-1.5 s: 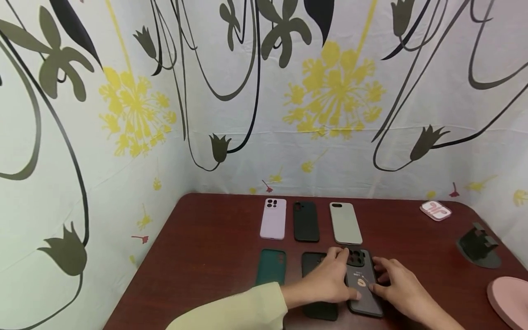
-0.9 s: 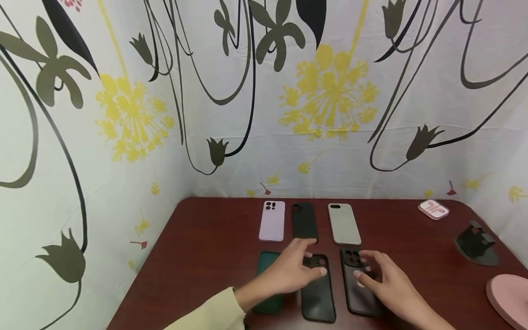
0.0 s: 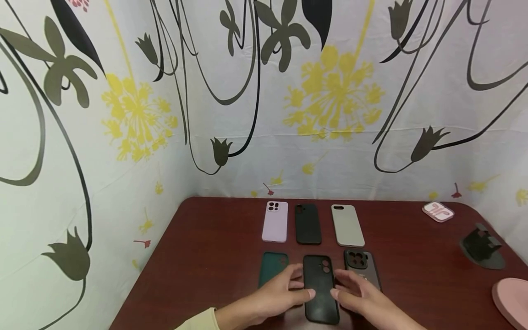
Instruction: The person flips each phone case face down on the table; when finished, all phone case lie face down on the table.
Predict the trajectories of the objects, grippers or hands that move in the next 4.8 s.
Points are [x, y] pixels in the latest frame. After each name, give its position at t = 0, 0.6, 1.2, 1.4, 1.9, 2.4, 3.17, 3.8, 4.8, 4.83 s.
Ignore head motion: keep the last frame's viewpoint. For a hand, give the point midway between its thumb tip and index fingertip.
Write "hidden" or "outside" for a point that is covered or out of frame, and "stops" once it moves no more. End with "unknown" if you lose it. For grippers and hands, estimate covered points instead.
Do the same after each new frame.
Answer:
plain black phone case: [320, 289] [320, 288] [326, 289] [326, 290] [322, 288] [312, 288] [307, 285] [317, 285] stops
left hand: [312, 277] [315, 276] [324, 281] [326, 281] [327, 280] [317, 274] [303, 274] [309, 275] [314, 274] [314, 274]
right hand: [340, 276] [341, 274] [347, 272] [345, 270] [338, 270] [328, 277] [323, 281] [332, 272] stops

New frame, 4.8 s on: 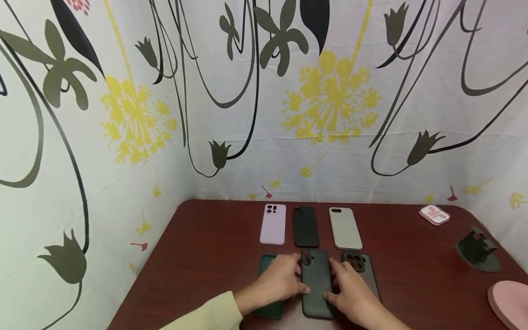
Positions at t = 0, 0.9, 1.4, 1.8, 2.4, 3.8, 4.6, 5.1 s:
dark green phone case: [271, 286] [271, 286] [271, 286] [271, 286] [270, 287] [282, 287] [273, 284] [266, 285]
left hand: [312, 277] [311, 276] [284, 259] [266, 266] [267, 276] [283, 274] [278, 271] [269, 273]
right hand: [329, 279] [328, 282] [310, 286] [297, 293] [291, 285] [299, 272] [289, 269] [280, 272]

